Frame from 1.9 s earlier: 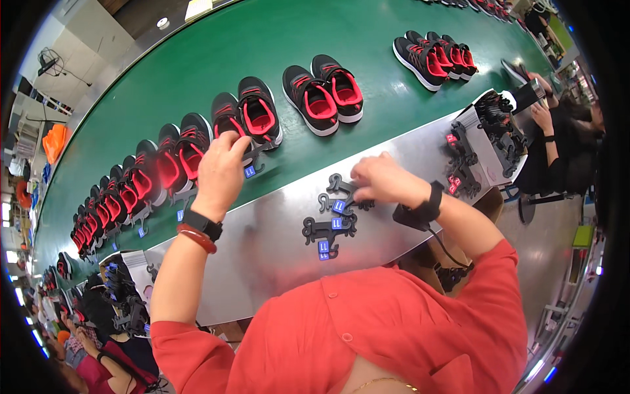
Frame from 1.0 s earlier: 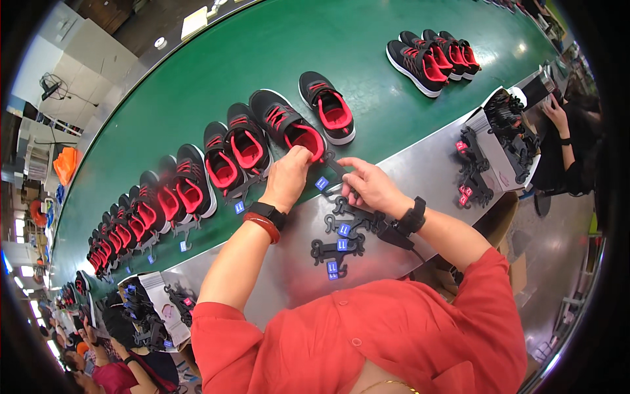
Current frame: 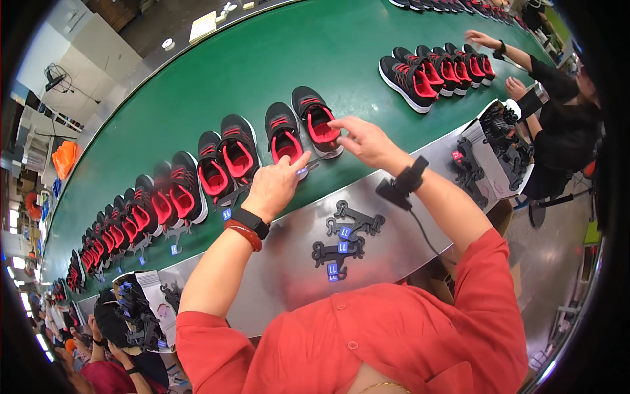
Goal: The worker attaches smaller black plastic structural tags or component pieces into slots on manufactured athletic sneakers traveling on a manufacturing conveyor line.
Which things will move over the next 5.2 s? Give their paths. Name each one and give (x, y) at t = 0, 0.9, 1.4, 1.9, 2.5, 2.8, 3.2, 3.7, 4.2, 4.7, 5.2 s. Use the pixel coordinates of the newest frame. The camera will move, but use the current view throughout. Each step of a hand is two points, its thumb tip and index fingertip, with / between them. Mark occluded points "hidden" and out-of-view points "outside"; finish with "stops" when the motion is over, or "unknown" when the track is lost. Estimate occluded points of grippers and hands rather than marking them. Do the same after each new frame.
black and red sneaker: (285, 136) (273, 126) (273, 131) (267, 132) (254, 142) (254, 145) (248, 156) stops
black and red sneaker: (316, 121) (308, 113) (268, 146) stops
black and red sneaker: (408, 84) (408, 84) (408, 84) (397, 89) (321, 123) (320, 129) (320, 129) (310, 129) (307, 128) (294, 134) (292, 136)
black and red sneaker: (423, 72) (423, 72) (423, 72) (411, 73) (341, 106) (339, 117) (339, 117) (339, 117) (339, 117) (320, 118) (324, 117)
black and red sneaker: (440, 71) (440, 71) (435, 67) (428, 75) (371, 99) (381, 102) (368, 108) stops
black and red sneaker: (454, 69) (454, 69) (450, 63) (446, 69) (397, 89) (410, 96) (397, 111) stops
black plastic hanger with blue label: (307, 165) (311, 151) (306, 159) (297, 163) (283, 173) (282, 174) (271, 184) stops
black plastic hanger with blue label: (357, 217) (357, 217) (357, 217) (357, 217) (357, 217) (357, 217) (362, 205) (356, 170) (334, 186) (316, 158) (320, 153)
left hand: (297, 174)/(305, 157) (288, 167)/(296, 156) (282, 176)/(285, 171) (279, 178)/(284, 172) (273, 177)/(277, 171) (267, 182)/(276, 169) (263, 181)/(274, 164) (317, 158)/(317, 150) (313, 164)/(316, 158) (301, 171)/(311, 156) (305, 169)/(308, 163)
right hand: (340, 140)/(331, 124) (323, 144)/(310, 130) (437, 77)/(445, 66) (443, 88)/(448, 86) (393, 106)/(397, 103) (405, 99)/(412, 93) (376, 220)/(378, 207) (367, 183)/(364, 178) (345, 186)/(332, 178) (349, 148)/(334, 128) (339, 150)/(339, 140)

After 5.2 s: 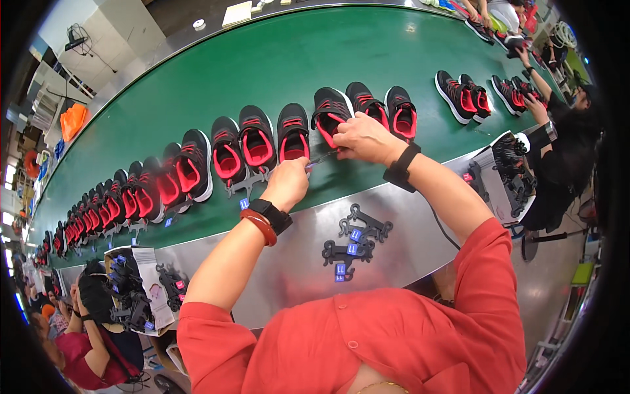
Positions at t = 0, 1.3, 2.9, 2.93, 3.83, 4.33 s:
black and red sneaker: (368, 106) (359, 117) (347, 126) (347, 126) (318, 123) (311, 125)
black and red sneaker: (401, 113) (401, 113) (399, 120) (398, 119) (328, 126) (328, 126)
black and red sneaker: (455, 97) (455, 97) (455, 97) (455, 97) (435, 101) (422, 108)
black and red sneaker: (474, 97) (474, 97) (474, 97) (474, 97) (459, 103) (443, 105)
black plastic hanger with blue label: (320, 159) hidden (303, 175) stops
black plastic hanger with blue label: (369, 221) (387, 188) (373, 158) (372, 158) (345, 160) (338, 163)
left hand: (302, 172)/(305, 167) (349, 145)/(349, 146) (344, 169)/(352, 162) (343, 168)/(351, 162) (324, 165)/(326, 162) (320, 165)/(321, 162)
right hand: (341, 157)/(342, 146) (374, 205)/(379, 204) (380, 163)/(387, 153) (379, 162)/(384, 152) (426, 127)/(436, 118) (412, 132)/(420, 127)

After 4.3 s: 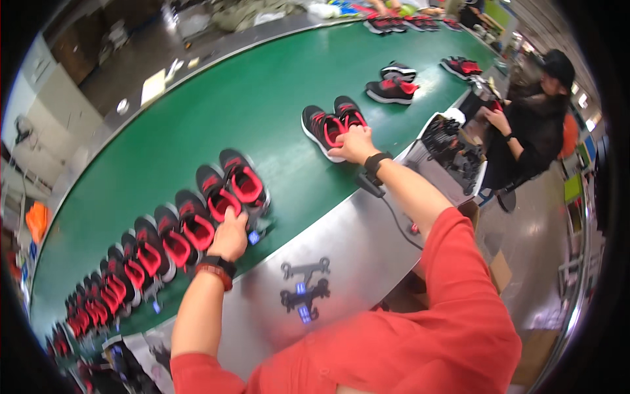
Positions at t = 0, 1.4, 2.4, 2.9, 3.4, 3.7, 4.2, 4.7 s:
black and red sneaker: (219, 194) (204, 211) stops
black and red sneaker: (324, 132) (272, 177) (270, 184) (268, 186) (255, 182) (255, 183) (251, 186) (250, 186)
black and red sneaker: (350, 116) (301, 159) (299, 163) (305, 157) (278, 173) stops
black and red sneaker: (392, 92) (392, 92) (392, 92) (392, 92) (392, 92) (372, 105) (371, 116) (317, 149)
black and red sneaker: (399, 72) (399, 72) (399, 72) (399, 72) (399, 72) (379, 94) (383, 103) (336, 133)
black plastic hanger with blue label: (254, 223) (230, 234) stops
black plastic hanger with blue label: (305, 269) (317, 205) (300, 201) (298, 201) (285, 207) (283, 210) (284, 214) (285, 208)
left hand: (242, 228)/(243, 223) (289, 205)/(289, 199) (283, 214)/(288, 204) (282, 214)/(286, 204) (272, 216)/(272, 214) (271, 222)/(273, 217) (271, 224)/(273, 219) (273, 215)/(274, 213)
right hand: (328, 156)/(336, 146) (329, 212)/(321, 198) (317, 192)/(313, 180) (312, 196)/(311, 187) (332, 145)/(325, 130) (387, 107)/(389, 97) (388, 118)/(392, 107) (335, 145)/(340, 137)

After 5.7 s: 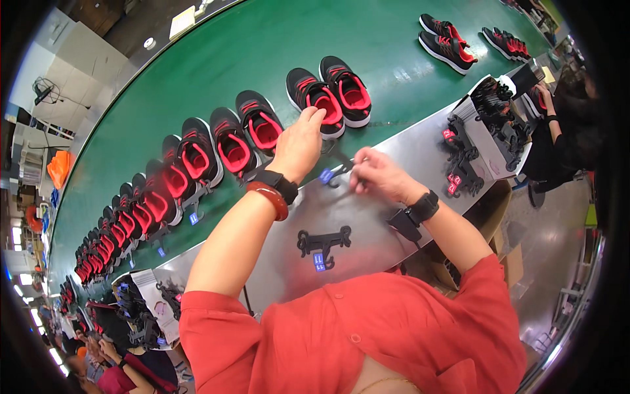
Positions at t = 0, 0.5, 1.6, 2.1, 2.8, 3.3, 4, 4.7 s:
black and red sneaker: (314, 100) (315, 99) (301, 111) (295, 105) (280, 115) (276, 118) (277, 114) (277, 120)
black and red sneaker: (345, 91) (345, 91) (355, 90) (327, 91) (310, 105) stops
black and red sneaker: (447, 52) (447, 52) (447, 52) (447, 52) (432, 56) (429, 58) (346, 95) (350, 95)
black and red sneaker: (443, 31) (443, 31) (443, 31) (443, 31) (443, 31) (438, 26) (371, 66) (372, 88)
black plastic hanger with blue label: (341, 161) (343, 164) (338, 133) (328, 128) (312, 153) (310, 156) (317, 145) (310, 147)
black plastic hanger with blue label: (324, 240) (324, 240) (324, 240) (324, 240) (324, 240) (324, 240) (324, 240) (371, 205)
left hand: (315, 131)/(322, 112) (321, 138)/(320, 136) (313, 146)/(317, 140) (308, 136)/(313, 125) (294, 156)/(297, 152) (294, 158)/(297, 155) (295, 150)/(300, 143) (339, 122)/(342, 115)
right hand: (354, 168)/(353, 166) (349, 166)/(340, 163) (358, 131)/(361, 119) (346, 116)/(328, 105) (450, 55)/(449, 47) (442, 59)/(439, 45) (349, 100)/(354, 82) (377, 214)/(377, 203)

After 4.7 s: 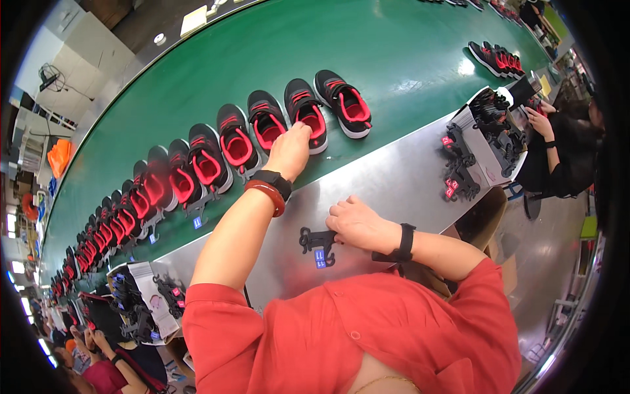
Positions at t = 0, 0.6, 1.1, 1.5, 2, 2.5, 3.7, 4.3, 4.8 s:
black and red sneaker: (305, 114) (306, 110) (299, 115) (297, 115) (293, 117) (281, 130) stops
black and red sneaker: (343, 102) (343, 102) (343, 102) (333, 107) (339, 96) (310, 119) stops
black plastic hanger with blue label: (263, 172) (252, 177) stops
black plastic hanger with blue label: (321, 237) (341, 169) (333, 157) (330, 140) (328, 141) (316, 157) stops
left hand: (302, 141)/(307, 134) (310, 158)/(312, 155) (322, 160)/(334, 141) (311, 152)/(321, 141) (308, 153)/(316, 145) (307, 184)/(310, 151) outside/(436, 393) unknown
right hand: (339, 242)/(339, 230) (348, 182)/(342, 167) (352, 152)/(343, 149) (358, 137)/(352, 126) (343, 142)/(348, 132) (352, 156)/(348, 131) (357, 138)/(356, 139) stops

